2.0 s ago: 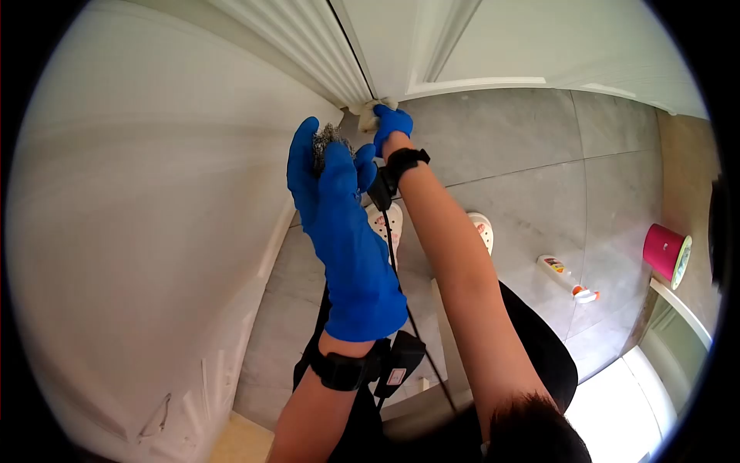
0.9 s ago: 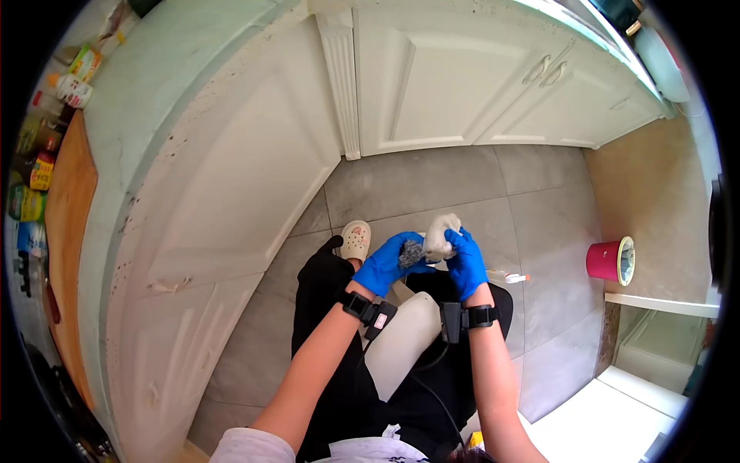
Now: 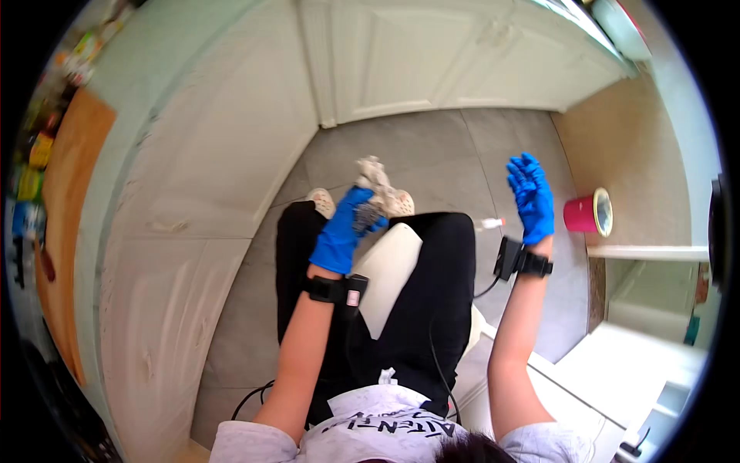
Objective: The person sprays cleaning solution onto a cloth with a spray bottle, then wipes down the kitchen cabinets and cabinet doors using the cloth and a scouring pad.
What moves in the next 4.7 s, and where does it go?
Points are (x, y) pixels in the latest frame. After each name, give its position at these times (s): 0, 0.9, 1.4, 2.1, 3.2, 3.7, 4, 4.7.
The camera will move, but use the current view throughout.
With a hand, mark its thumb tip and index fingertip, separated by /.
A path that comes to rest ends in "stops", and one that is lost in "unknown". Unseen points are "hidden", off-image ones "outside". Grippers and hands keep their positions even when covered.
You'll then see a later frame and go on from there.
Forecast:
off-white cleaning cloth: (375, 182) (451, 144) (393, 144) (351, 125) (373, 151) (357, 138) (359, 135) (357, 146)
steel wool scouring pad: (367, 215) (437, 159) (387, 165) (352, 165) (355, 196) stops
spray bottle with orange nozzle: (486, 225) (484, 222) (497, 157) (404, 154) (410, 182) (395, 191) (387, 201) (394, 205)
left hand: (365, 186)/(374, 188) (458, 151)/(453, 144) (379, 142)/(391, 147) (344, 136)/(349, 132) (351, 153)/(368, 159) (340, 163)/(356, 166) (345, 165)/(353, 173) (336, 168)/(351, 165)
right hand: (533, 164)/(523, 152) (481, 216)/(499, 220) (496, 146)/(501, 135) (389, 151)/(391, 132) (404, 156)/(413, 143) (380, 187)/(374, 166) (369, 187)/(364, 169) (378, 188)/(378, 182)

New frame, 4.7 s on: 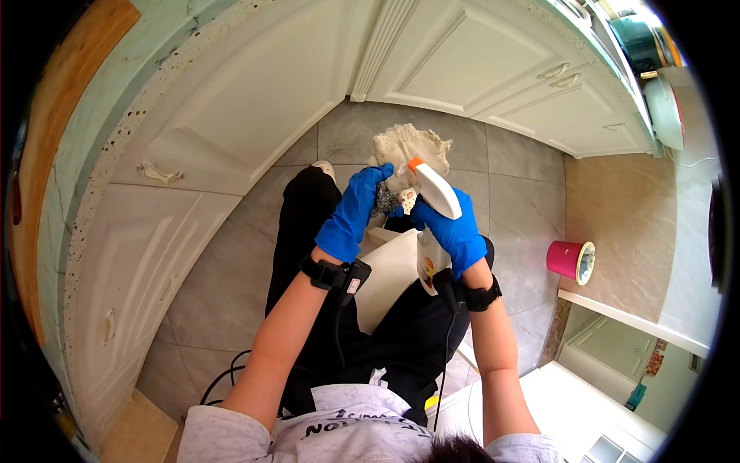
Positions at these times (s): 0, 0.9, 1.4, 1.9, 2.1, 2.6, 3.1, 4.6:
off-white cleaning cloth: (410, 152) (410, 156) (410, 144) (417, 116) (428, 102) (421, 104) (425, 93) (352, 118)
steel wool scouring pad: (386, 200) (387, 199) (385, 181) (401, 143) (414, 127) (404, 125) (395, 110) (394, 135)
spray bottle with orange nozzle: (434, 229) (434, 230) (490, 191) (478, 196) (475, 203) (462, 207) stops
left hand: (382, 168)/(395, 168) (385, 165)/(399, 169) (380, 153)/(392, 153) (402, 118)/(406, 124) (417, 105)/(419, 112) (408, 103)/(409, 109) (398, 88)/(406, 96) (386, 117)/(389, 118)
right hand: (418, 203)/(420, 196) (415, 202)/(414, 192) (503, 169)/(506, 152) (484, 190)/(485, 194) (474, 202)/(480, 206) (479, 233)/(485, 231) (447, 76)/(428, 82) (355, 115)/(358, 117)

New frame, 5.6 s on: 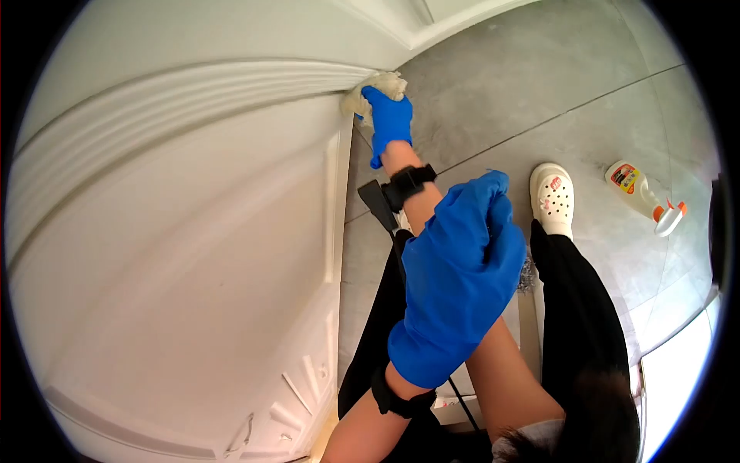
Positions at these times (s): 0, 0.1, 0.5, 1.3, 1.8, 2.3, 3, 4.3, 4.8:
off-white cleaning cloth: (372, 94) (369, 105) (372, 100) (363, 99) (373, 87) (366, 98) (365, 103) (382, 93) (352, 89)
steel wool scouring pad: (526, 273) (532, 271) (533, 270) (514, 265) (456, 244) (462, 245) (475, 245) (486, 261) (495, 258)
left hand: (496, 211)/(502, 181) (500, 209)/(506, 180) (500, 209)/(509, 181) (477, 202)/(486, 182) (412, 185)/(427, 171) (431, 187)/(443, 176) (442, 193)/(456, 178) (449, 205)/(462, 189) (470, 210)/(469, 183)
right hand: (365, 84)/(372, 79) (367, 99)/(374, 93) (366, 92)/(375, 88) (366, 96)/(371, 94) (368, 80)/(376, 74) (364, 91)/(368, 87) (361, 97)/(366, 93) (380, 95)/(385, 79) (343, 98)/(359, 79)

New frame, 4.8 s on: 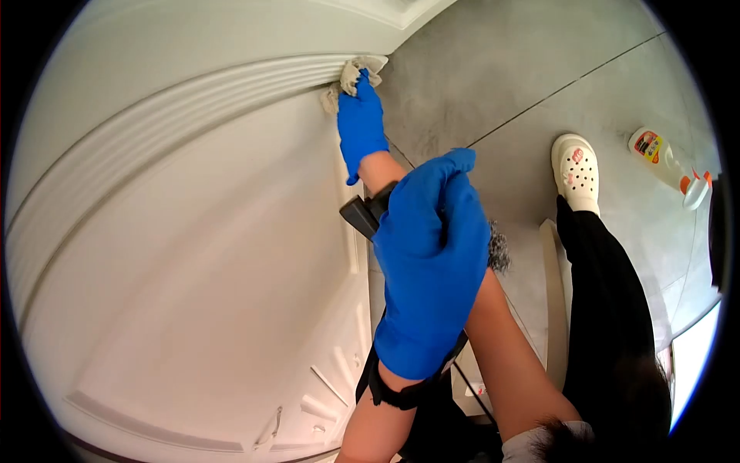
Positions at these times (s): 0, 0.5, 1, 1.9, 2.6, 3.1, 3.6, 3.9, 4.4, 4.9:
off-white cleaning cloth: (350, 80) (334, 84) (348, 85) (271, 117) (330, 95) (308, 103) (271, 134) (307, 113) (259, 135) (277, 121)
steel wool scouring pad: (496, 248) (481, 256) (398, 270) (331, 293) (357, 292) (350, 297) (364, 301) (374, 296) (368, 295) (347, 289)
left hand: (465, 196)/(462, 167) (452, 207)/(446, 178) (330, 238)/(338, 197) (274, 295)/(275, 242) (295, 288)/(294, 241) (286, 290)/(287, 244) (296, 299)/(296, 236) (306, 290)/(299, 233) (303, 284)/(300, 226) (292, 279)/(297, 230)
right hand: (341, 91)/(356, 69) (339, 90)/(346, 71) (340, 105)/(356, 66) (289, 130)/(290, 90) (346, 100)/(334, 80) (312, 120)/(306, 87) (287, 137)/(274, 109) (320, 114)/(311, 90) (282, 141)/(272, 104) (300, 126)/(290, 97)

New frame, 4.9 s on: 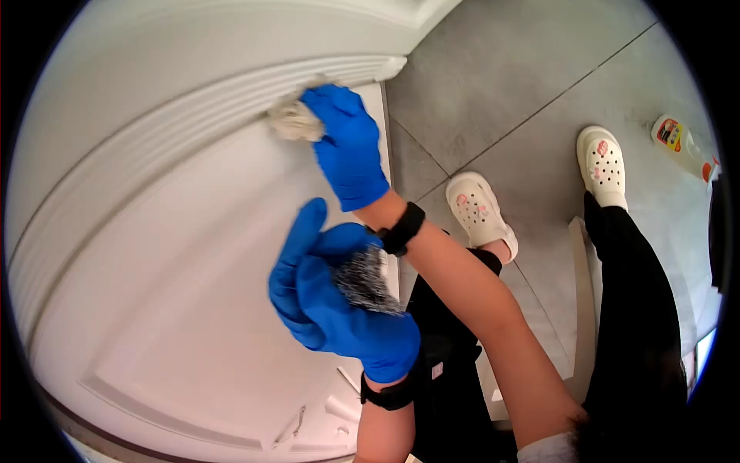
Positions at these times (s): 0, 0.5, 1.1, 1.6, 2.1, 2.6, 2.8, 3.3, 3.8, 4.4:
off-white cleaning cloth: (296, 117) (372, 87) (352, 98) (421, 95) hidden hidden hidden hidden outside outside
steel wool scouring pad: (365, 280) (362, 287) (376, 284) (376, 267) outside (145, 431) (149, 442) outside stops
left hand: (304, 265)/(312, 217) (306, 270)/(308, 228) (310, 268)/(306, 226) (321, 235)/(349, 200) unknown
right hand: (319, 121)/(308, 92) (383, 87)/(379, 73) (358, 96)/(357, 77) (480, 90)/(448, 53) unknown

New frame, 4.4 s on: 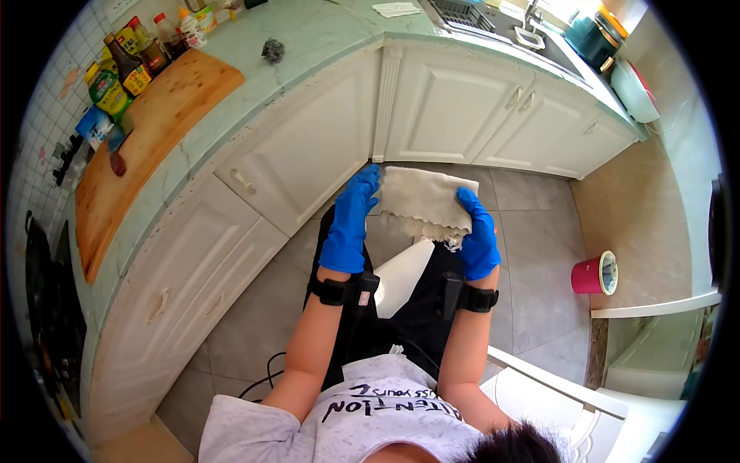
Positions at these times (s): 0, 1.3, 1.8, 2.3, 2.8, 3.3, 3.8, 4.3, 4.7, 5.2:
off-white cleaning cloth: (425, 203) (423, 194) (382, 74) (383, 129) (368, 146) (369, 136) (366, 154) (364, 124) (368, 149) (367, 162)
left hand: (366, 174)/(373, 166) (395, 177)/(381, 171) (397, 159)/(399, 163) (394, 169)/(388, 167) (393, 178)/(395, 170) (391, 176)/(392, 167) (384, 176)/(384, 167) (381, 177)/(384, 171) (388, 177)/(390, 170) (397, 180)/(398, 173)
right hand: (462, 190)/(444, 186) (429, 188)/(419, 184) (389, 69)/(384, 60) (376, 135)/(376, 128) (366, 155)/(374, 141) (367, 143)/(376, 130) (367, 157)/(374, 152) (365, 131)/(371, 120) (368, 151)/(374, 146) (373, 160)/(370, 162)

